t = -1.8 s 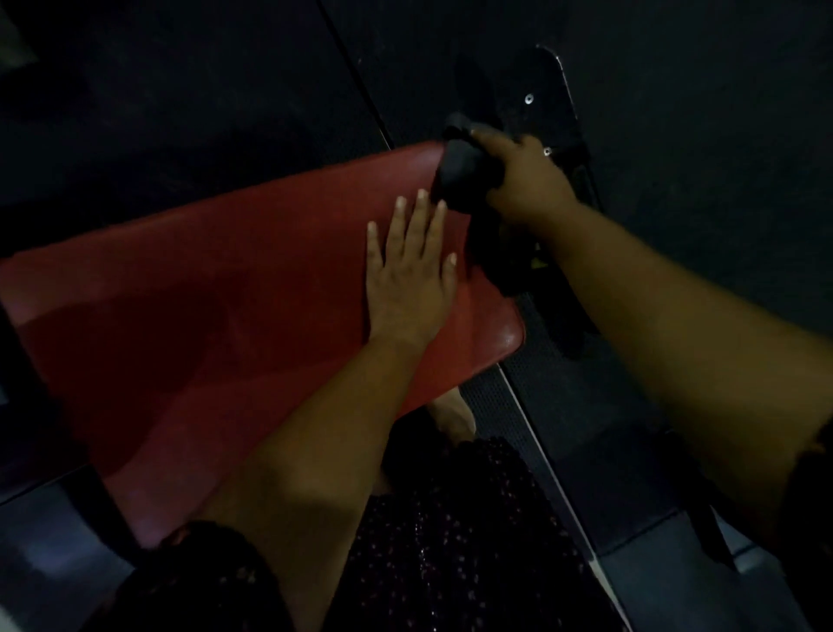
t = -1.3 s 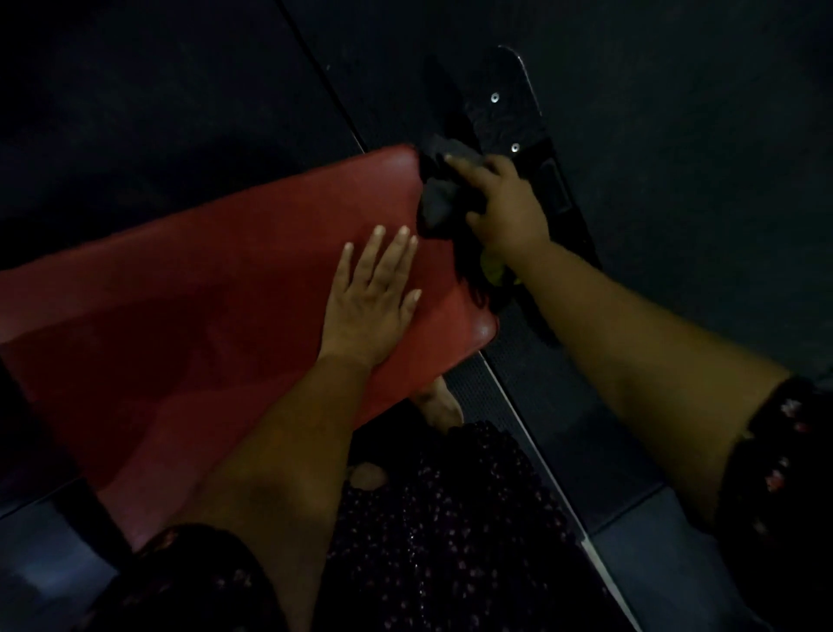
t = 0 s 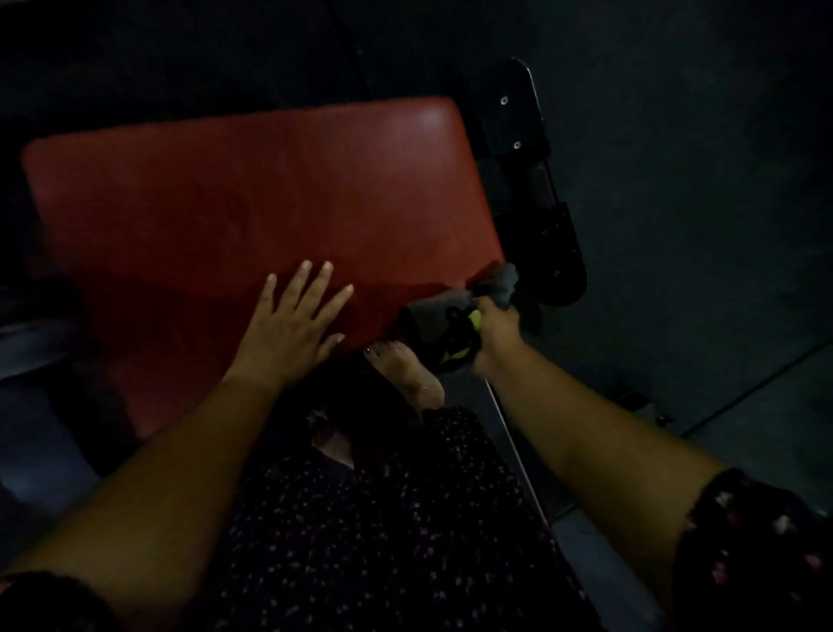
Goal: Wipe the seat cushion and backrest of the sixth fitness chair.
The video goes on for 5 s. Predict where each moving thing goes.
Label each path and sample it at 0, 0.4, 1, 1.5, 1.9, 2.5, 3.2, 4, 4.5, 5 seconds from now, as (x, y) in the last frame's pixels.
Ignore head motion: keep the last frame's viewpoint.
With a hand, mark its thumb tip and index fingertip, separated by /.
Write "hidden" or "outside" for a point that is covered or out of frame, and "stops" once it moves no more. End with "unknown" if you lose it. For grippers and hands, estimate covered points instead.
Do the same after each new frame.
dark gray and yellow cleaning cloth: (453, 322) (409, 357) (353, 411) (268, 468) (343, 328) (234, 370) (95, 344) (82, 215) (57, 193) (60, 213)
left hand: (337, 330)/(342, 281) (277, 361)/(276, 310) (223, 392)/(219, 344) (198, 399)/(172, 354) (168, 399)/(119, 378) (173, 417)/(130, 391) (284, 401)/(246, 366) (241, 343)/(95, 332) (199, 310)/(72, 301) (188, 298)/(81, 293)
right hand: (475, 302)/(493, 300) (431, 335)/(454, 323) (366, 376)/(367, 360) (280, 454)/(252, 421) (344, 390)/(315, 389) (250, 437)/(234, 423) (93, 399)/(48, 421) (96, 256)/(19, 241) (40, 232)/outside (28, 232)/outside

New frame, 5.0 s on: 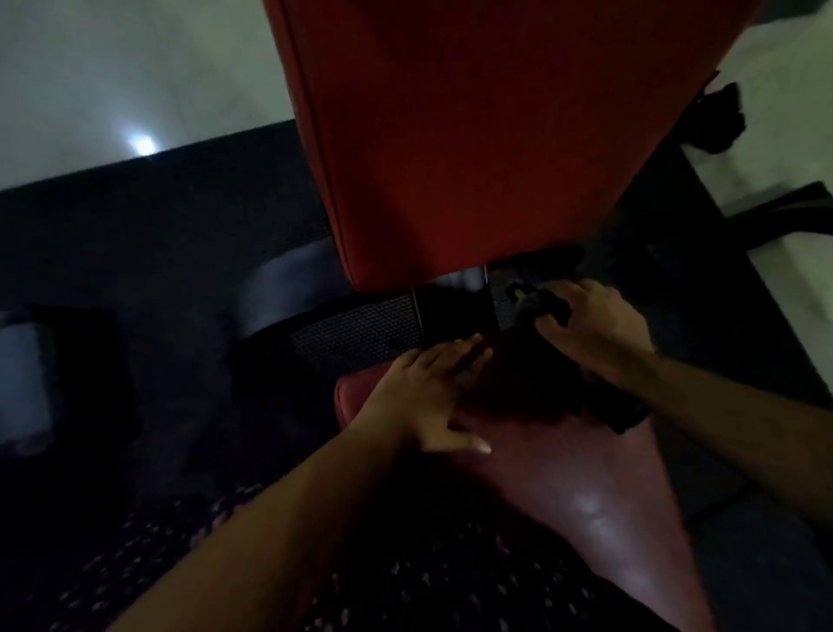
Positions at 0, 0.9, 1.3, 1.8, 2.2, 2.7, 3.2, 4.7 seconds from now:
dark gray and yellow cleaning cloth: (553, 328) (612, 333) (651, 403) (649, 377) outside hidden hidden hidden
left hand: (486, 439)/(489, 343) (611, 367)/(589, 309) (612, 396)/(597, 337) (598, 400)/(582, 344) outside unknown
right hand: (539, 308)/(545, 278) (591, 293)/(581, 262) (629, 367)/(624, 331) (639, 362)/(636, 324) (832, 80)/outside unknown

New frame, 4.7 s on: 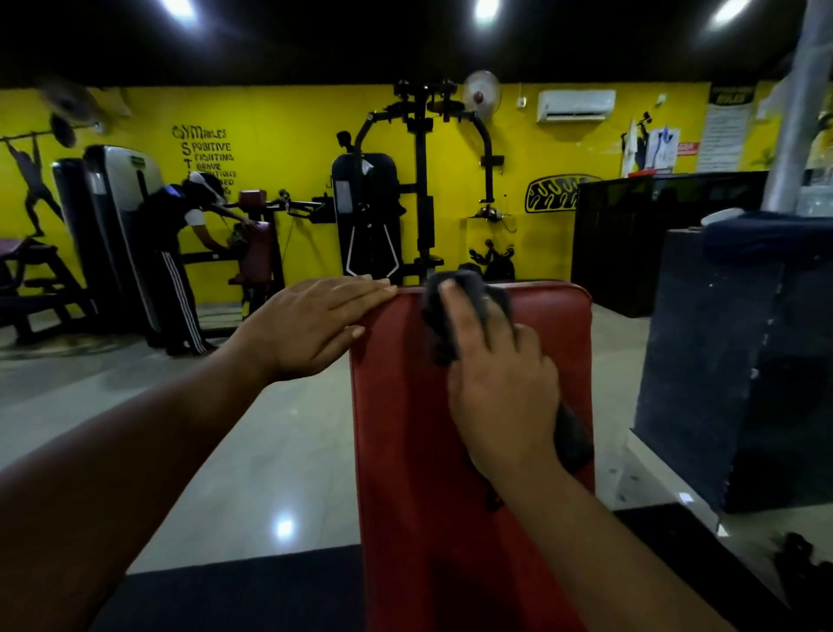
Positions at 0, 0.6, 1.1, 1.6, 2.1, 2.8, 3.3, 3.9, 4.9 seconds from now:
dark gray and yellow cleaning cloth: (482, 336) (420, 380) (583, 387) (438, 420) (529, 421) (428, 480) (520, 445) (473, 517) (525, 567)
left hand: (364, 320)/(390, 283) (375, 273)/(400, 258) (423, 326)/(456, 293) (420, 329)/(455, 298) (423, 351)/(456, 308) (429, 358)/(461, 341) (417, 370)/(456, 343) (452, 416)/(492, 402) (453, 451)/(493, 427)
right hand: (470, 358)/(485, 284) (370, 407)/(354, 342) (571, 398)/(594, 336) (391, 443)/(385, 389) (515, 446)/(497, 390) (366, 522)/(375, 443) (515, 482)/(491, 428) (428, 566)/(440, 485) (484, 609)/(508, 530)

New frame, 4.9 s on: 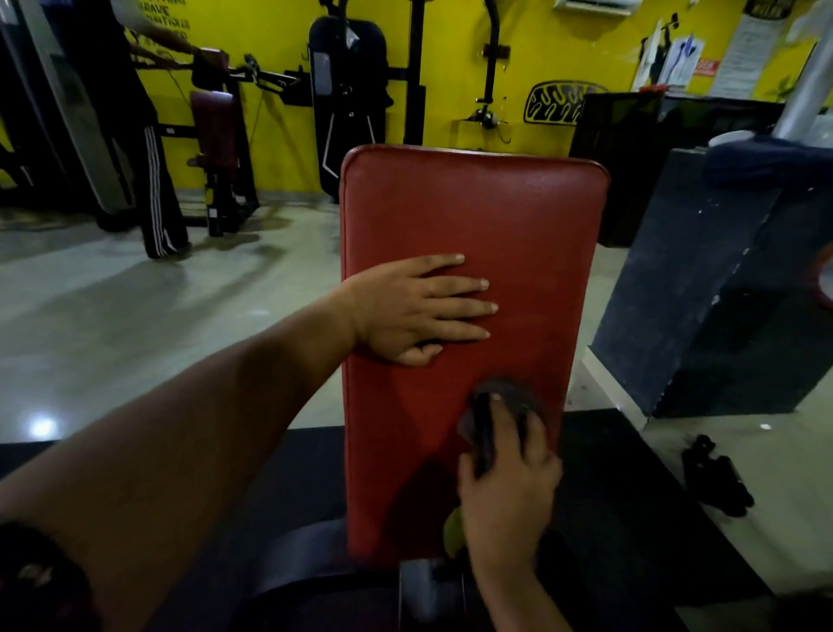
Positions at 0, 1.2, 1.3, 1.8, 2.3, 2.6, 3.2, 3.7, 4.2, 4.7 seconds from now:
dark gray and yellow cleaning cloth: (497, 437) (433, 477) (405, 475) (400, 492) (526, 504) (418, 517) (534, 537) (426, 584) (556, 571) (550, 491)
left hand: (442, 331)/(485, 311) (452, 386)/(494, 368) (450, 386)/(494, 368) (455, 384)/(495, 370) (456, 386)/(494, 370) (451, 413)/(480, 396) (460, 438)/(493, 411) (462, 441)/(493, 417) (480, 440)/(510, 411) (525, 316)/(539, 258)
right hand: (455, 468)/(486, 406) (398, 505)/(413, 444) (371, 501)/(378, 444) (378, 513)/(361, 469) (493, 528)/(523, 470) (389, 539)/(394, 486) (520, 547)/(508, 502) (376, 591)/(354, 558) (541, 587)/(550, 533) (546, 492)/(572, 445)

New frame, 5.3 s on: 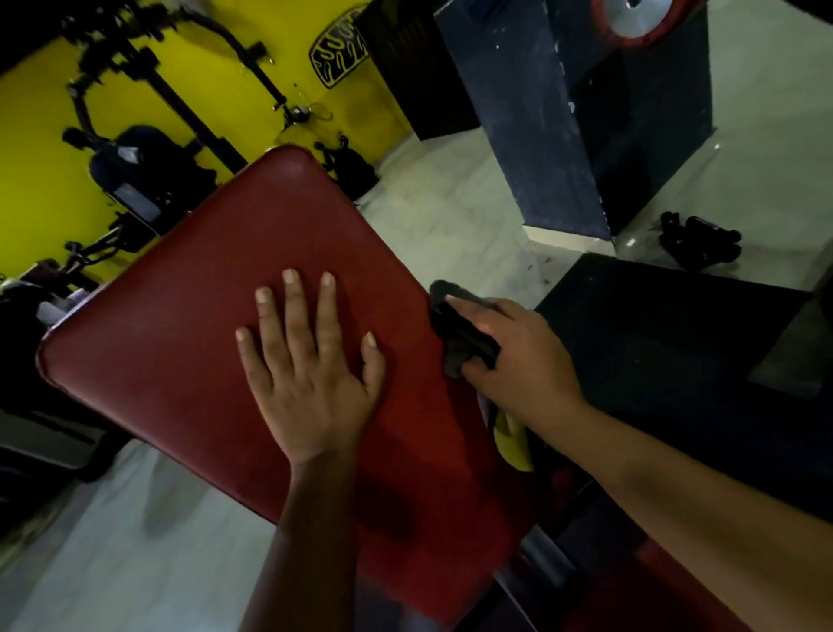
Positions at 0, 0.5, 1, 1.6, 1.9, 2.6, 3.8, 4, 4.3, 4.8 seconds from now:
dark gray and yellow cleaning cloth: (474, 354) (409, 276) (359, 201) (288, 158) (29, 360) (86, 350) (203, 501) (285, 527) (314, 546) (380, 554)
left hand: (359, 329)/(313, 277) (357, 334)/(315, 278) (276, 313)/(233, 255) (267, 382)/(229, 333) (296, 424)/(248, 387) (409, 533)/(309, 533) (440, 598)/(366, 584) (462, 612)/(390, 605) outside/(503, 630) outside
right hand: (474, 365)/(459, 300) (396, 257)/(377, 197) (309, 148)/(280, 93) (188, 166)/(139, 155) (1, 373)/outside (20, 362)/outside (202, 551)/(192, 553) (265, 574)/(257, 575) (291, 606)/(284, 597) outside/(348, 624)

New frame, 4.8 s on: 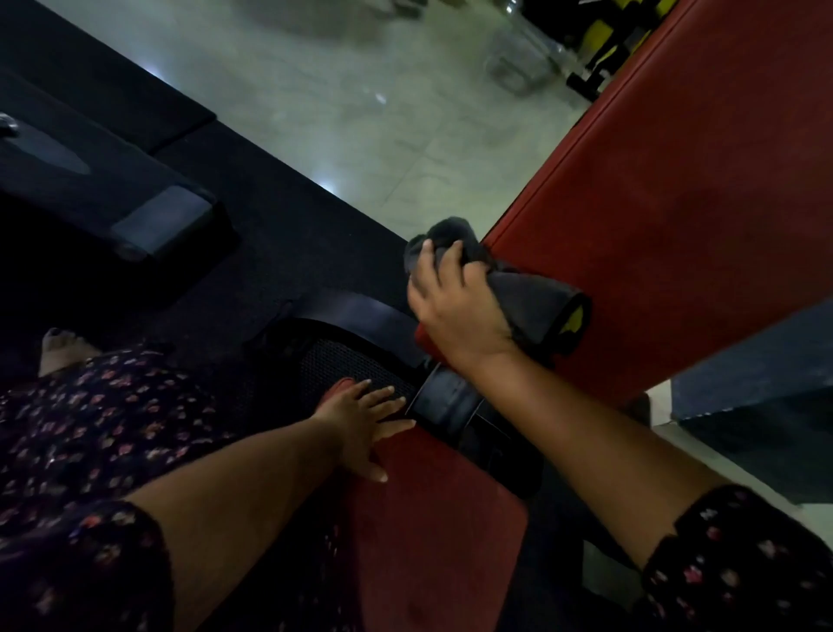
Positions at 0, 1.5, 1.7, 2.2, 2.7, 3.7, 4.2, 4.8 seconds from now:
dark gray and yellow cleaning cloth: (501, 289) (504, 414) (462, 384) (528, 439) (560, 521) outside (777, 114) (283, 194)
left hand: (397, 472)/(420, 410) (388, 505)/(416, 441) (392, 505)/(417, 438) (397, 481)/(413, 407) (472, 408)/(536, 413) outside (473, 97)/(508, 34) (158, 141)/(162, 99)
right hand: (432, 285)/(419, 268) (466, 422)/(456, 401) (419, 388)/(411, 369) (496, 435)/(481, 414) (574, 499)/(583, 469) outside (746, 81)/outside (238, 150)/(210, 114)

